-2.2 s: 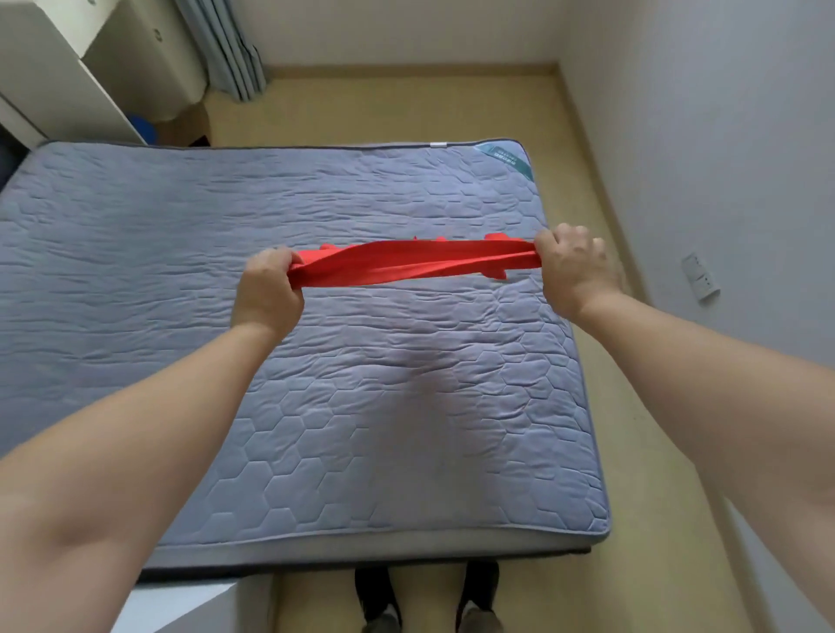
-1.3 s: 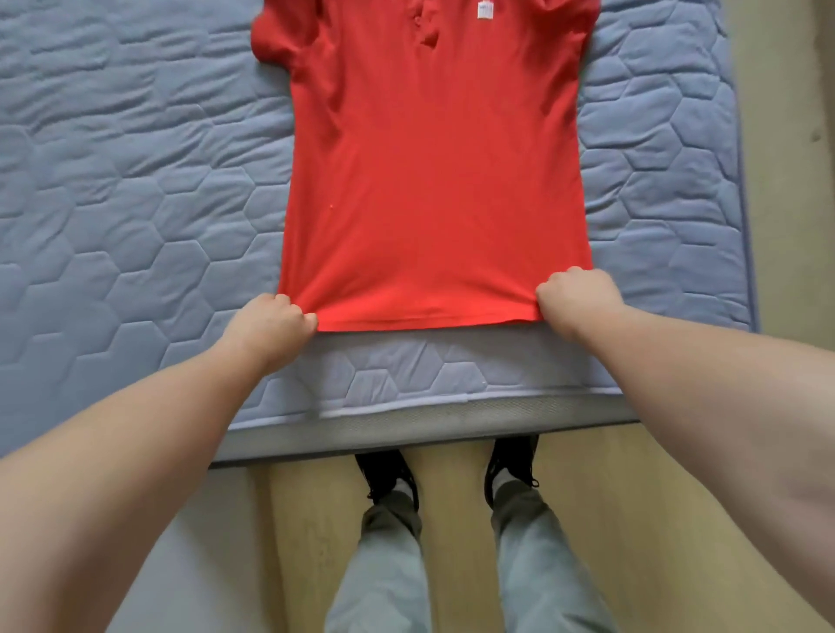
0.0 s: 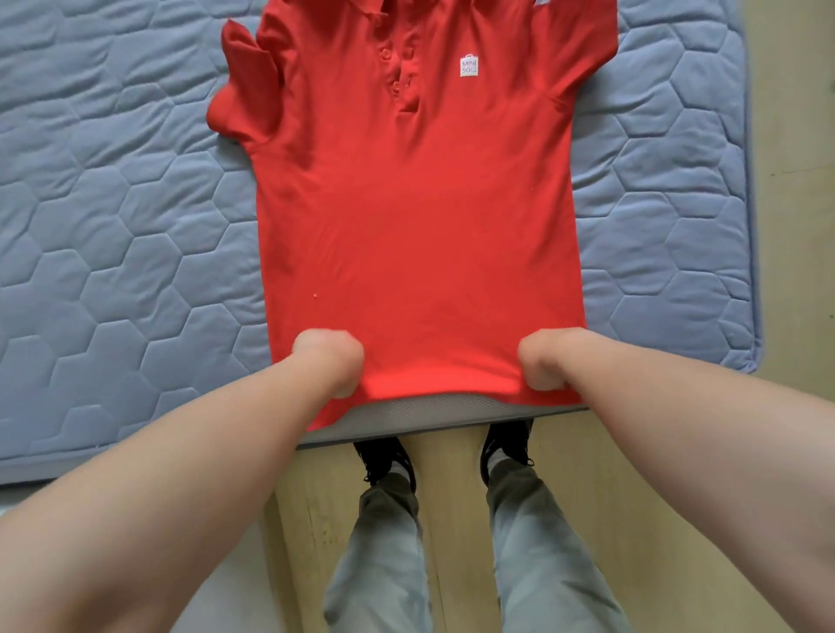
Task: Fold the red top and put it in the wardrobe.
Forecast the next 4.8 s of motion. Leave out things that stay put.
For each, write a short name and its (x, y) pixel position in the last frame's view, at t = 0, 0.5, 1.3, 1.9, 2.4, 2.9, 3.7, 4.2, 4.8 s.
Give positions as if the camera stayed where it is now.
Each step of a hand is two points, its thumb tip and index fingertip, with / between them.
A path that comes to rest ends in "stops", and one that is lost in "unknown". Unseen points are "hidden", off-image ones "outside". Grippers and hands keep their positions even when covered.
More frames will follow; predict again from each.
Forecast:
red polo shirt: (417, 202) (435, 209) (487, 195) (486, 205) (481, 197) (459, 206) (438, 200) (449, 204) (435, 192)
left hand: (334, 366)/(337, 362) (484, 155)/(489, 105) (551, 56)/(539, 20) (625, 23)/(635, 24) outside (471, 67)/(471, 57) (520, 42)/(482, 37) (485, 29)/(501, 2) (463, 114)/(457, 101)
right hand: (543, 370)/(544, 376) (575, 92)/(609, 86) (625, 47)/(635, 90) (614, 90)/(596, 112) (592, 102)/(598, 98) (565, 117)/(548, 104) (489, 161)/(497, 118) (502, 169)/(494, 120) (520, 148)/(512, 107)

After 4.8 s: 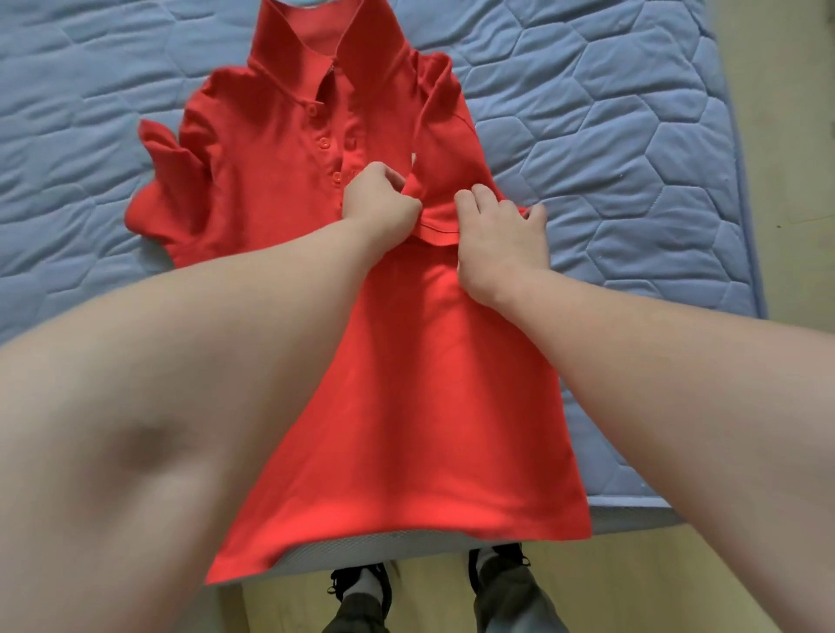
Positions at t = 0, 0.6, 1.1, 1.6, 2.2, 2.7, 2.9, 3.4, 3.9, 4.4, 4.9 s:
red polo shirt: (385, 287) (357, 317) (350, 312) (341, 312) (342, 313) (347, 317) (331, 312) (350, 314) (364, 315) (382, 316) (362, 336)
left hand: (411, 202)/(404, 188) (195, 225)/(180, 235) (143, 229)/(142, 214) (114, 182)/(144, 202) (102, 202)/(131, 201) (150, 229)/(148, 227) (105, 188)/(96, 190) (229, 283)/(222, 248) (246, 210)/(238, 210) (268, 115)/(249, 121) (271, 202)/(253, 203)
right hand: (476, 239)/(464, 194) (367, 268)/(353, 226) (223, 249)/(229, 201) (216, 268)/(220, 196) (238, 282)/(214, 176) (240, 285)/(221, 181) (236, 272)/(222, 186) (250, 212)/(273, 192) (307, 153)/(322, 138) (421, 85)/(452, 84) (412, 164)/(436, 163)

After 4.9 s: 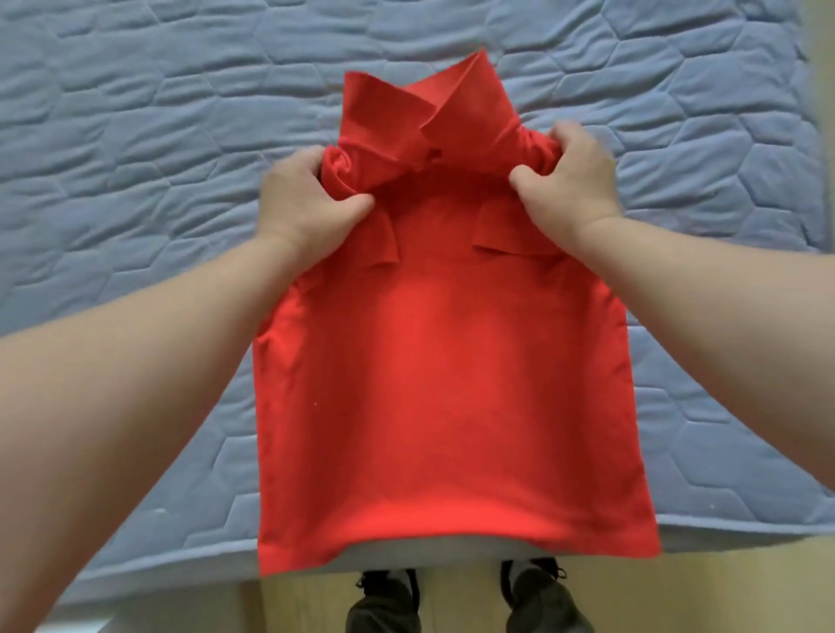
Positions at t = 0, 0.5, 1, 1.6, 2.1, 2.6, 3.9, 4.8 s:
red polo shirt: (446, 339) (447, 363) (445, 400) (440, 396) (443, 408) (443, 407) (442, 409) (601, 421)
left hand: (367, 198)/(346, 198) (348, 308)/(359, 274) (329, 445)/(340, 453) (308, 532)/(247, 529) (325, 553)/(330, 539) (320, 575)/(331, 566) (554, 440)/(535, 414) (804, 282)/(766, 283)
right hand: (515, 170)/(544, 170) (527, 290)/(546, 278) (563, 434)/(553, 422) (572, 504)/(632, 505) (549, 520)/(544, 516) (571, 533)/(598, 560) (610, 455)/(644, 451) (689, 445)/(677, 432)

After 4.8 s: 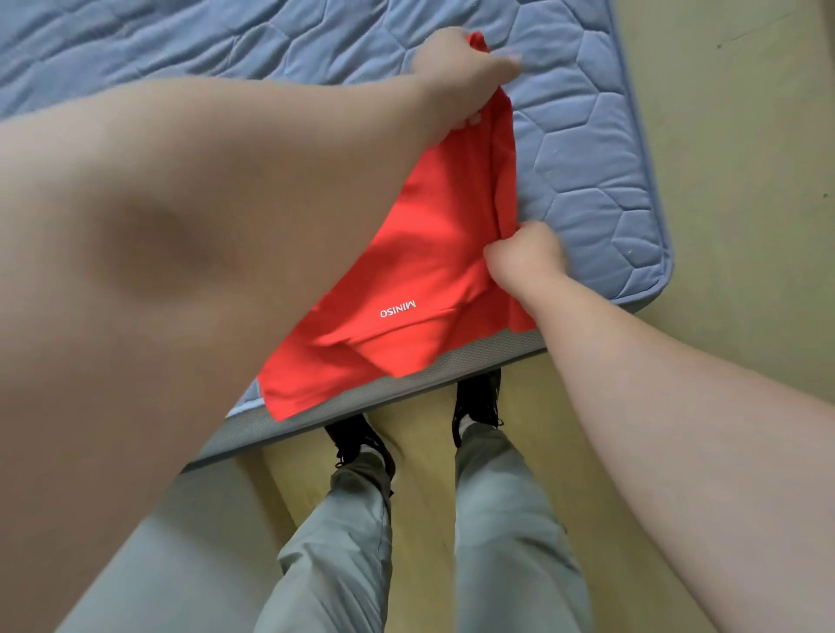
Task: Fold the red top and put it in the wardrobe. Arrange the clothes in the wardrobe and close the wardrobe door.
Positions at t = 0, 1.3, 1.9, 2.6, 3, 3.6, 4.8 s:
red polo shirt: (411, 248) (264, 280) (264, 282) hidden hidden hidden hidden
left hand: (516, 57)/(484, 70) (247, 298)/(226, 287) (253, 306)/(249, 284) unknown
right hand: (498, 251)/(503, 248) (262, 367)/(259, 337) (312, 274)/(311, 268) unknown

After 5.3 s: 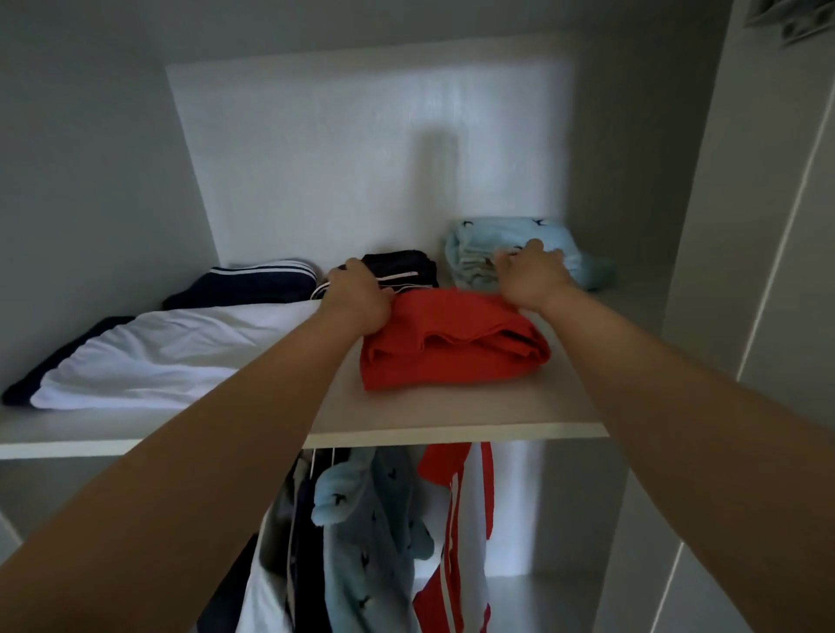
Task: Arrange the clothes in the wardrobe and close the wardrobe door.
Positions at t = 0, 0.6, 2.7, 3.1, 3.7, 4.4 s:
red polo shirt: (450, 339) (431, 330) (329, 318) stops
white folded garment: (176, 355) (176, 355) (245, 352) (215, 366) (225, 344) (234, 366)
left hand: (388, 286)/(358, 273) (456, 352)/(434, 308) (218, 335)/(221, 343) (122, 303)/(167, 320) (163, 328)/(169, 311) (170, 327)/(169, 304)
right hand: (506, 254)/(515, 259) (472, 329)/(462, 302) (237, 256)/(235, 252) (153, 295)/(171, 323) (239, 274)/(254, 285) (186, 309)/(215, 296)

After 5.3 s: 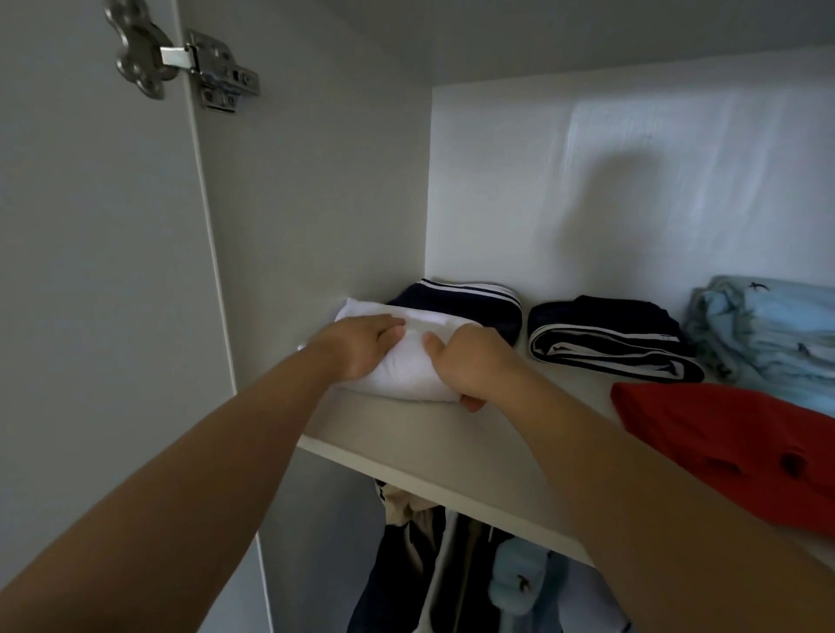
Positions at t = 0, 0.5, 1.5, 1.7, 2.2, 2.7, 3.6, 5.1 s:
red polo shirt: (731, 444) (731, 444) (731, 444) (731, 444) (731, 444) (731, 444) outside (389, 321)
white folded garment: (398, 355) (409, 357) (362, 347) stops
dark folded garment with white stripes: (611, 339) (611, 339) (629, 321) (633, 322) (590, 265) (465, 282) stops
left hand: (396, 326)/(395, 322) (404, 300)/(397, 307) (562, 328)/(558, 340) (571, 321)/(575, 333) (523, 259)/(549, 238) (410, 289)/(410, 290) (741, 426)/(673, 404) (378, 271)/(396, 264)
right hand: (426, 331)/(454, 378) (450, 307)/(462, 354) (658, 330)/(662, 334) (664, 317)/(671, 318) (619, 280)/(611, 282) (486, 303)/(497, 305) (819, 410)/outside (454, 276)/(464, 293)

